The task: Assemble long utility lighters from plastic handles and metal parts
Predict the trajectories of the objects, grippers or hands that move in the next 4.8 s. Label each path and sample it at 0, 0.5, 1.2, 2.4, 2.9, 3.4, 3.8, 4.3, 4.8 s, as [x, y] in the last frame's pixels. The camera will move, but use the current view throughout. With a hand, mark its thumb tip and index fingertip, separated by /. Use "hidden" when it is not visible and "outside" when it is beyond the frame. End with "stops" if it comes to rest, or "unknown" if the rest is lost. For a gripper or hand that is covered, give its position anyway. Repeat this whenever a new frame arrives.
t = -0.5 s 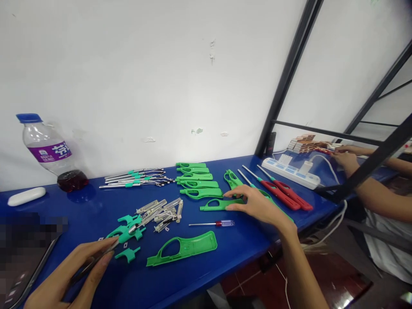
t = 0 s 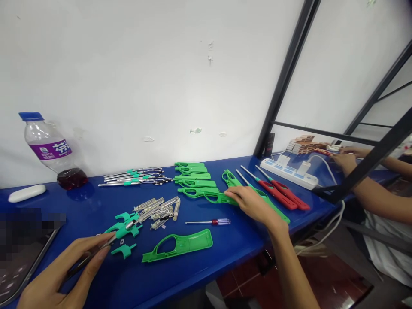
green plastic handle half: [224, 198] [215, 210] [181, 260] stops
metal nozzle tube with teal collar and wires: hidden hidden [118, 231] [125, 274] [127, 279] [130, 278] [129, 279] [130, 276] [133, 275]
right hand: [225, 192]/[223, 199] [220, 200]/[223, 211] [191, 242]/[186, 249] [190, 243]/[183, 246] [191, 243]/[183, 246] [194, 247]/[186, 245] [191, 246]/[186, 245] [189, 245]/[184, 244] [186, 253]/[187, 257]

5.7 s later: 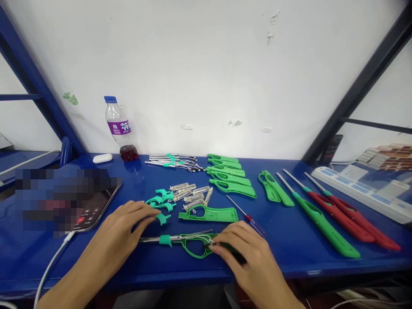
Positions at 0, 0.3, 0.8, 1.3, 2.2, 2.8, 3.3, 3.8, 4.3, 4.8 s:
green plastic handle half: [209, 246] [209, 249] [213, 252] [214, 255] [215, 256] [215, 257] [214, 254] stops
metal nozzle tube with teal collar and wires: [165, 239] [165, 239] [169, 242] [172, 239] [173, 241] [172, 242] [174, 240] stops
teal plastic trigger: [162, 218] [188, 242] [202, 246] [205, 248] stops
left hand: [158, 216]/[161, 216] [179, 235]/[183, 238] [188, 242]/[200, 243] [191, 243]/[202, 244] [190, 242]/[201, 247] [191, 243]/[202, 246] [184, 238]/[204, 239] [186, 238]/[204, 236] [188, 239]/[203, 241] [183, 241]/[203, 242]
right hand: [214, 245]/[211, 247] [216, 243]/[211, 245] [218, 241]/[213, 244] [216, 247]/[213, 246] [218, 247]/[218, 246] [218, 249]/[218, 249] [217, 254]/[213, 251] [220, 253]/[215, 254] [224, 248]/[216, 255] [218, 257]/[215, 259]

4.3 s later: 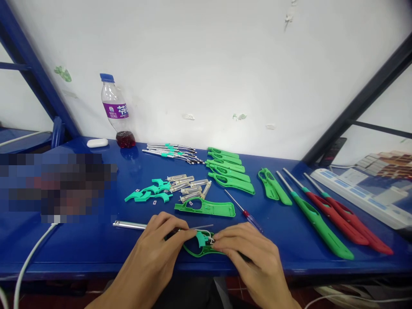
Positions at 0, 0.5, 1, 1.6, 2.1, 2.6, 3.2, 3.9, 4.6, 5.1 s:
green plastic handle half: [209, 247] [207, 249] [208, 249] [210, 250] [211, 250] [212, 253] [216, 252] stops
metal nozzle tube with teal collar and wires: [169, 230] [170, 230] [171, 230] [174, 231] [174, 232] [171, 239] [169, 239] [164, 242] stops
teal plastic trigger: [202, 239] [200, 241] [201, 241] [204, 240] [205, 241] [205, 246] stops
left hand: [183, 231]/[199, 234] [177, 233]/[198, 235] [174, 229]/[197, 234] [175, 232]/[201, 233] [176, 234]/[202, 235] [189, 247]/[207, 241] [196, 246]/[204, 245] [196, 248]/[206, 241] [200, 250]/[203, 236] [199, 252]/[205, 237]
right hand: [220, 242]/[211, 249] [213, 251]/[210, 253] [212, 250]/[210, 250] [225, 243]/[215, 249] [224, 245]/[210, 251] [220, 255]/[218, 259] [222, 246]/[221, 251] [224, 240]/[225, 246] [225, 240]/[225, 246] [223, 242]/[221, 245]

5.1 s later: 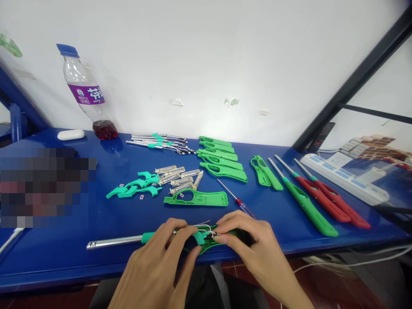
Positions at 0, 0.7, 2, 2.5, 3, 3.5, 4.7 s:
green plastic handle half: [210, 242] [210, 242] [211, 243] [211, 243] [210, 244] [211, 244] [212, 250]
metal nozzle tube with teal collar and wires: [149, 238] [149, 237] [150, 236] [150, 235] [149, 233] [151, 232] [156, 225]
left hand: [190, 246]/[196, 230] [190, 245]/[199, 230] [191, 241]/[201, 226] [190, 241]/[201, 227] [189, 241]/[202, 230] [189, 241]/[204, 231] [176, 238]/[204, 234]
right hand: [215, 233]/[213, 237] [216, 233]/[216, 236] [217, 234]/[211, 236] [216, 235]/[209, 238] [214, 241]/[207, 237] [216, 235]/[211, 236] [216, 251]/[212, 243]

